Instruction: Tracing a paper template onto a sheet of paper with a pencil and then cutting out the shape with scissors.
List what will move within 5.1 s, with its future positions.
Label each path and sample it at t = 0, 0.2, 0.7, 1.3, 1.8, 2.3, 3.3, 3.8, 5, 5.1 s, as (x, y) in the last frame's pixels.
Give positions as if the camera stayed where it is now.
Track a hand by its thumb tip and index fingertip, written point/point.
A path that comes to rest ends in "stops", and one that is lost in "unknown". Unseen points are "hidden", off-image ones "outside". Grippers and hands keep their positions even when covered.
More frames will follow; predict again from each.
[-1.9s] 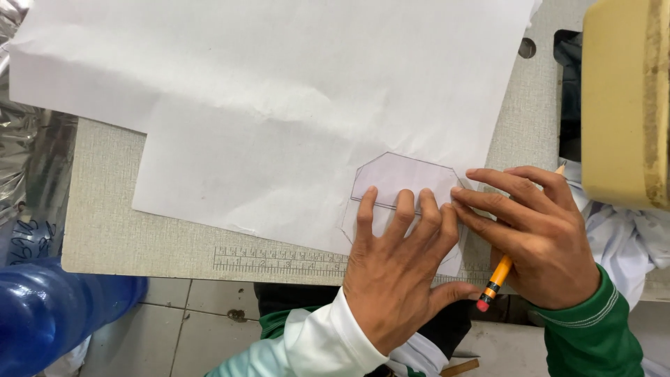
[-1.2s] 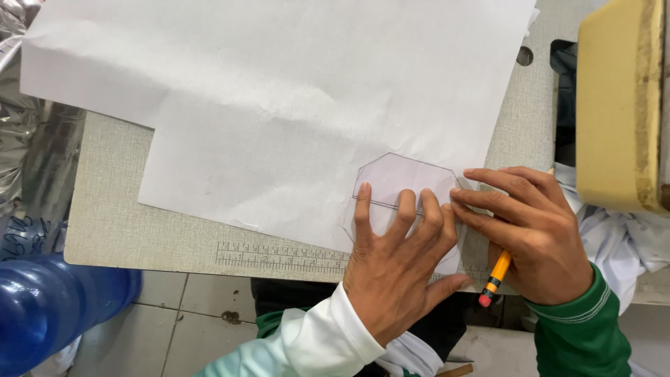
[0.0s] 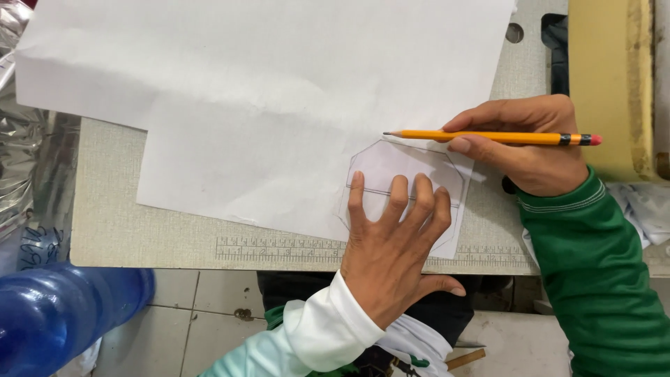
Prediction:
yellow pencil: (492, 137) (487, 139) (493, 149) (547, 175) (564, 182) (564, 185) (442, 82) (436, 85) (455, 86) (447, 87)
right hand: (449, 142)/(451, 125) (447, 146)/(446, 128) (444, 155)/(440, 136) (486, 178)/(478, 159) (504, 178)/(495, 166) (510, 181)/(498, 159) (394, 84)/(418, 97) (386, 92)/(413, 104) (406, 85)/(435, 97) (395, 91)/(425, 102)

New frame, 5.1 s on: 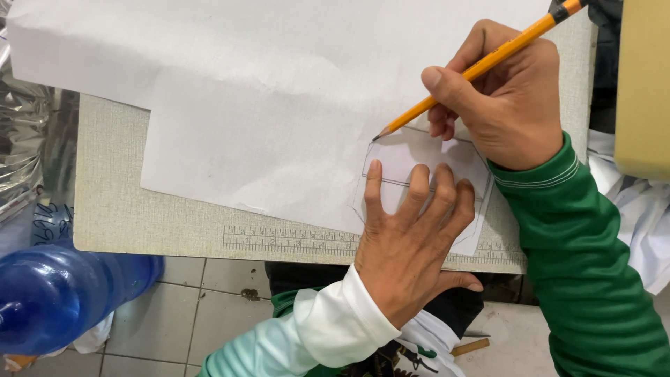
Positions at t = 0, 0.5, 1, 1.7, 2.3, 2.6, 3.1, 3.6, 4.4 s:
yellow pencil: (483, 66) (475, 71) (509, 59) (500, 117) (421, 150) (417, 150) (401, 156) (383, 179) (381, 187)
left hand: (480, 289)/(459, 185) (479, 288)/(460, 184) (478, 288)/(462, 183) (477, 288)/(461, 188) (479, 291)/(455, 192) (479, 294)/(456, 195) (471, 256)/(450, 232) (354, 161)/(374, 162) (338, 159)/(334, 180)
right hand: (422, 69)/(455, 83) (416, 74)/(445, 87) (448, 55)/(483, 73) (442, 131)/(427, 101) (445, 153)/(413, 101) (442, 154)/(410, 103) (433, 156)/(414, 114) (413, 160)/(393, 163) (447, 148)/(378, 166)

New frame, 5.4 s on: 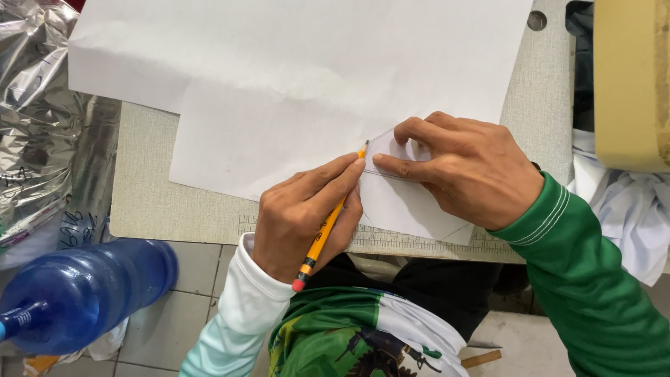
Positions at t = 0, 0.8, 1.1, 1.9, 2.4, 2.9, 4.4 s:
yellow pencil: (332, 216) (343, 230) (346, 247) (329, 258) (289, 194) (274, 197) (287, 206)
small paper template: (414, 154) (414, 154) (414, 154) (414, 154) (428, 147) (493, 143) (528, 172)
left hand: (349, 181)/(363, 163) (357, 192)/(368, 177) (358, 206)/(370, 189) (351, 210)/(362, 191) (320, 166)/(321, 150) (313, 183)/(299, 147) (321, 204)/(312, 149)
right hand: (418, 151)/(377, 162) (414, 154)/(379, 163) (418, 157)/(381, 163) (414, 150)/(379, 158) (434, 174)/(418, 136) (510, 167)/(550, 124) (507, 224)/(527, 203)

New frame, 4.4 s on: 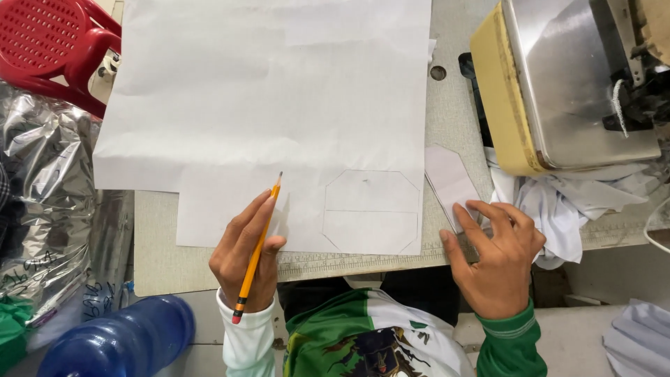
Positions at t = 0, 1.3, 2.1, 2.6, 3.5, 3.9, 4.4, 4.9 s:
yellow pencil: (259, 247) (259, 247) (394, 307) (550, 278) (618, 108) (615, 119) stops
black-handled scissors: (483, 349) (483, 349) (483, 349) (483, 349) (483, 349) (483, 349) (483, 349) (460, 355)
left hand: (281, 242)/(272, 203) (285, 240)/(273, 201) (446, 317)/(427, 290) (389, 259)/(380, 242) (349, 238)/(345, 237) (354, 230)/(352, 223) (355, 217)/(354, 202) (325, 194)/(334, 194)
right hand: (443, 230)/(455, 211) (449, 221)/(453, 204) (445, 285)/(441, 262) (547, 280)/(565, 275) (638, 145)/outside (571, 234)/(586, 219) (492, 313)/(488, 311) (427, 344)/(434, 346)

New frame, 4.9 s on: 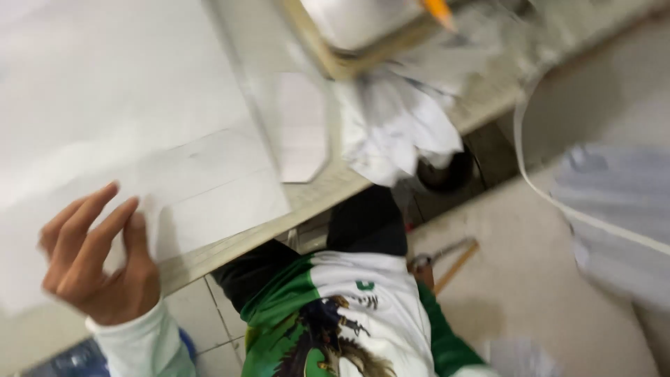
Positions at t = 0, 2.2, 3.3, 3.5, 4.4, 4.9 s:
large white paper sheet: (110, 136) (110, 136) (95, 170) (104, 180) (115, 240) (113, 238)
black-handled scissors: (434, 257) hidden (185, 316) (199, 297) (266, 258) (281, 252)
left hand: (131, 203)/(130, 200) (167, 213)/(135, 169) (203, 211)/(151, 154) (194, 196)/(124, 153) (209, 230)/(147, 195) (211, 229)/(200, 180)

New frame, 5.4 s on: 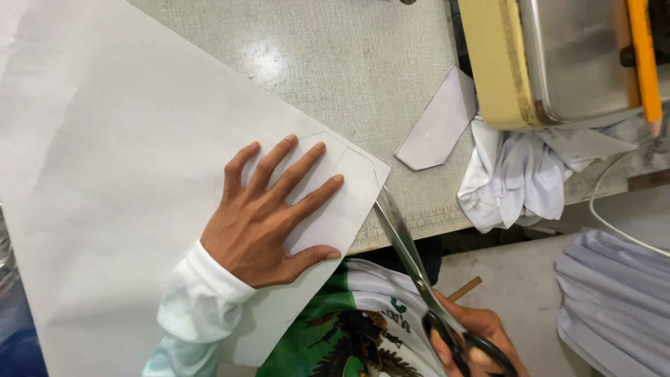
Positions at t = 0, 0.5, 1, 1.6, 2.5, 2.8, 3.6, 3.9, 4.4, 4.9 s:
large white paper sheet: (157, 183) (150, 186) (149, 189) (152, 190) (164, 184) (169, 183) (178, 181) (182, 177) (188, 174) (191, 172)
black-handled scissors: (429, 296) (413, 256) (405, 250) (402, 244) (398, 240) stops
left hand: (343, 256)/(340, 178) (337, 258)/(333, 181) (332, 257)/(325, 177) (330, 246)/(321, 178) (323, 239)/(321, 178) (324, 241)/(321, 177) (320, 230)/(321, 177) (320, 230)/(321, 177) (322, 232)/(321, 176) (324, 235)/(321, 177)
right hand: (456, 337)/(434, 289) (435, 317)/(423, 260) (421, 316)/(417, 256) (418, 312)/(416, 253) (413, 310)/(410, 249) (410, 310)/(410, 249) (412, 312)/(410, 253) stops

